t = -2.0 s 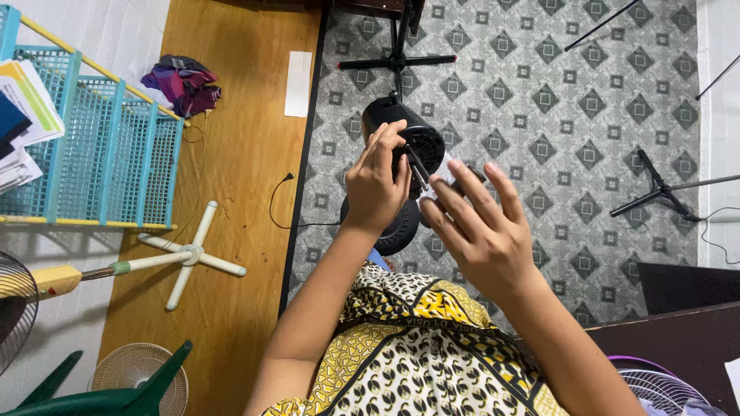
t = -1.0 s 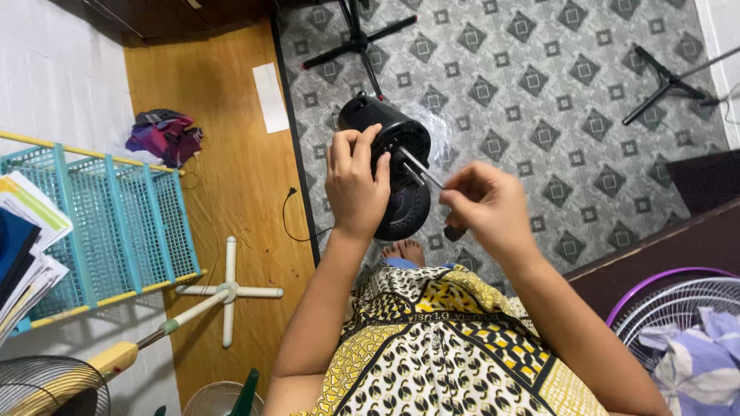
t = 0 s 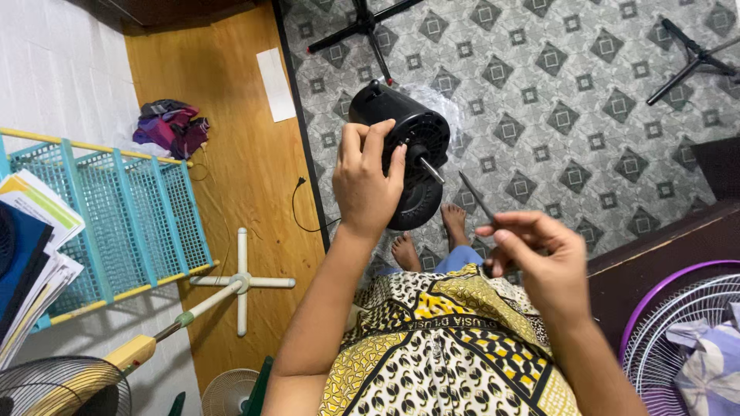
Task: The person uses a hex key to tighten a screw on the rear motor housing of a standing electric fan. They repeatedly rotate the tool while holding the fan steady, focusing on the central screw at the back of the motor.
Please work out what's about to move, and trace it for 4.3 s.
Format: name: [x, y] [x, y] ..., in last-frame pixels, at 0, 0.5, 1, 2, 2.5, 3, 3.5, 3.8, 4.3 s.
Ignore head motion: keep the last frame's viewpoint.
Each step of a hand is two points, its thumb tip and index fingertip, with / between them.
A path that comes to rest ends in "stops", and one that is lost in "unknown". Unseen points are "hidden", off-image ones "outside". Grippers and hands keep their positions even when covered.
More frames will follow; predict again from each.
black T-handle socket screwdriver: [494, 222] [459, 176] [450, 167] [450, 153] [433, 150] [433, 171] [443, 156] [441, 146] [427, 151]
left hand: [401, 148]/[389, 124] [401, 136]/[388, 110] [398, 133]/[385, 107] [400, 129]/[387, 102] [411, 142]/[413, 116] [412, 135]/[407, 111] [387, 131]/[371, 98] stops
right hand: [497, 235]/[492, 219] [458, 181]/[455, 165] [449, 171]/[448, 162] [450, 181]/[460, 162] [430, 171]/[430, 158] [445, 166]/[415, 146] [464, 178]/[436, 131] [455, 170]/[431, 148] [454, 164]/[409, 156]

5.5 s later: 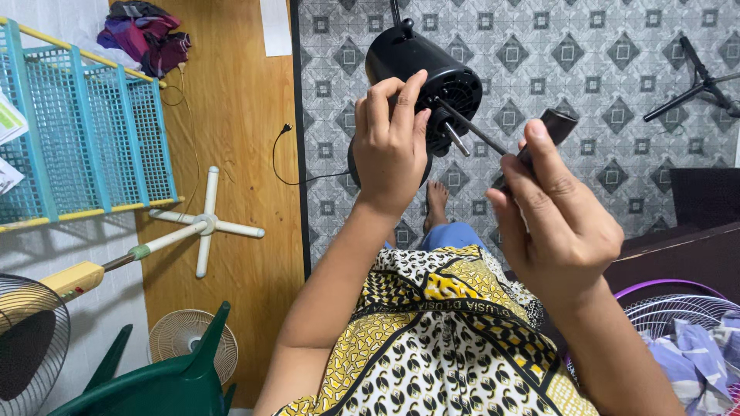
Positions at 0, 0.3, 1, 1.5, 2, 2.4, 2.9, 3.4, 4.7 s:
black T-handle socket screwdriver: [509, 154] [488, 155] [495, 163] [491, 147] [475, 136] [493, 176] [504, 157] [491, 187] [484, 174]
left hand: [424, 112]/[419, 71] [426, 112]/[419, 73] [425, 112]/[421, 74] [427, 109]/[422, 71] [459, 126]/[466, 94] [465, 114]/[466, 101] [457, 122]/[456, 98] [448, 138]/[458, 118] [444, 155]/[440, 143]
right hand: [503, 180]/[510, 161] [509, 170]/[509, 155] [493, 172]/[486, 151] [496, 161]/[492, 136] [497, 158]/[498, 150] [519, 159]/[475, 129] [509, 186]/[515, 155] [502, 195]/[482, 174] [492, 191]/[516, 139]

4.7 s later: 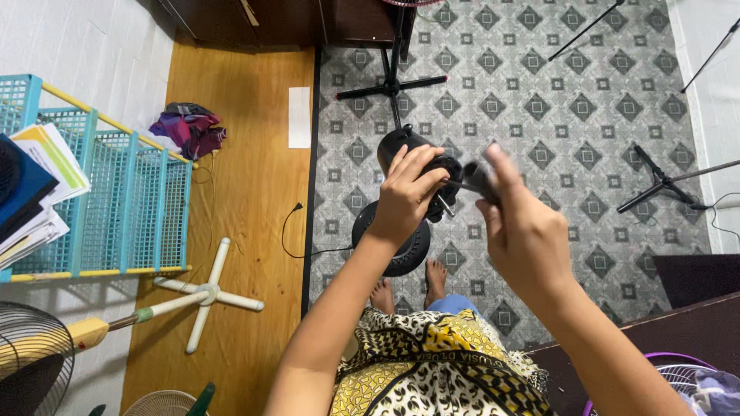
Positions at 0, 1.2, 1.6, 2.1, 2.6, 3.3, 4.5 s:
black T-handle socket screwdriver: [476, 185] [466, 217] [470, 219] [479, 205] [465, 208] [466, 204] [475, 206]
left hand: [444, 184]/[441, 174] [444, 191]/[442, 167] [445, 187]/[447, 175] [444, 189]/[434, 155] [448, 182]/[448, 169] [446, 179]/[440, 154] [440, 179]/[436, 150]
right hand: [484, 199]/[497, 155] [477, 249]/[449, 220] [489, 235]/[492, 189] [488, 224]/[496, 179] [471, 226]/[451, 198] [473, 218]/[449, 194] [485, 221]/[454, 206]

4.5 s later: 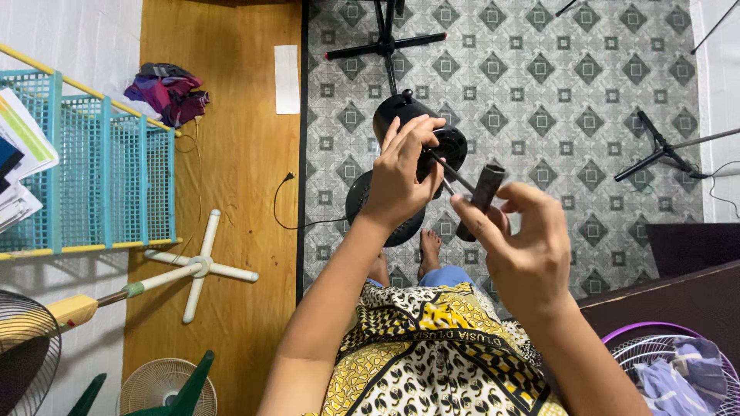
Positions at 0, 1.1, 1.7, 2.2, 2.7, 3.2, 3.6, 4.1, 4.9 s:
black T-handle socket screwdriver: [479, 195] [557, 178] [523, 187] [515, 199] [508, 203] [503, 206] [496, 208] [501, 208] [495, 194]
left hand: [440, 160]/[438, 129] [423, 170]/[429, 155] [410, 189]/[408, 177] [422, 181]/[412, 160] [442, 161]/[429, 134] [445, 155]/[432, 126] [445, 153]/[432, 125] [442, 154]/[432, 128] [438, 157]/[430, 131]
right hand: [488, 211]/[456, 195] [559, 186]/[581, 168] [529, 190]/[540, 169] [519, 202]/[527, 197] [513, 214]/[506, 202] [503, 216]/[498, 202] [499, 219]/[491, 205] [493, 210]/[489, 184] [508, 214]/[496, 186]

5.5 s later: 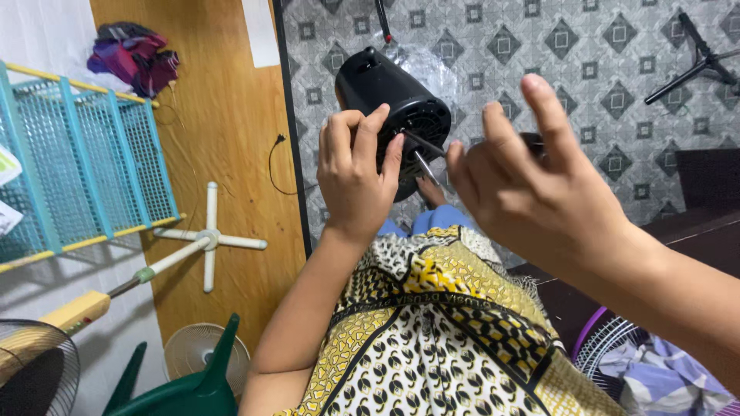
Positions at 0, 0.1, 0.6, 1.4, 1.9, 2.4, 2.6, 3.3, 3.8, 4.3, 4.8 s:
black T-handle socket screwdriver: [460, 162] [444, 162] [433, 194] [418, 183] [399, 175] [428, 203] [424, 212] [424, 195] [436, 200] [417, 200] [430, 204]
left hand: [399, 139]/[383, 111] [401, 139]/[386, 110] [406, 169]/[406, 143] [388, 183]/[388, 176] [406, 172]/[419, 193] [402, 169]/[424, 175] [399, 171]/[422, 181] [405, 176]/[429, 185] [416, 205]/[422, 171] [417, 207]/[424, 177] [406, 198]/[422, 166]
right hand: [483, 176]/[469, 145] [472, 182]/[461, 147] [453, 209]/[457, 207] [451, 203]/[449, 180] [417, 223]/[388, 189] [440, 232]/[417, 203] [430, 235]/[393, 215] [445, 216]/[424, 187] [450, 223]/[413, 213] [435, 240]/[410, 217] [427, 251]/[419, 237]

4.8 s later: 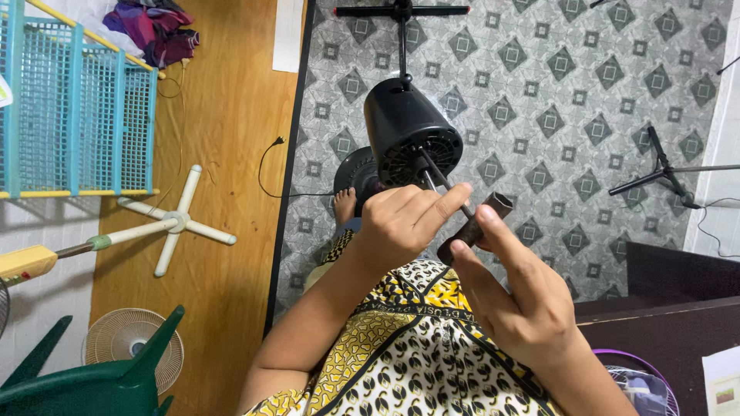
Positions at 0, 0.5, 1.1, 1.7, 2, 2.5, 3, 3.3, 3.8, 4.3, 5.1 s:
black T-handle socket screwdriver: [469, 217] [467, 218] [449, 209] [462, 213] [469, 214] [458, 209] [464, 215] [459, 211] [466, 216] [462, 228] [467, 224]
left hand: [441, 209]/[467, 181] [452, 204]/[456, 179] [441, 206]/[459, 183] [445, 198]/[451, 180] [442, 199]/[450, 178] [441, 201]/[457, 178] [459, 196]/[448, 184] [441, 202]/[441, 188] [440, 194]/[456, 174] [447, 195]/[447, 179] [439, 199]/[448, 181]
right hand: [461, 261]/[459, 246] [491, 242]/[473, 217] [479, 242]/[458, 223] [466, 238]/[466, 223] [472, 234]/[451, 212] [468, 241]/[468, 232] [477, 240]/[465, 220] [468, 233]/[462, 220] [469, 241]/[455, 229] [458, 246]/[514, 175] [484, 237]/[473, 206]

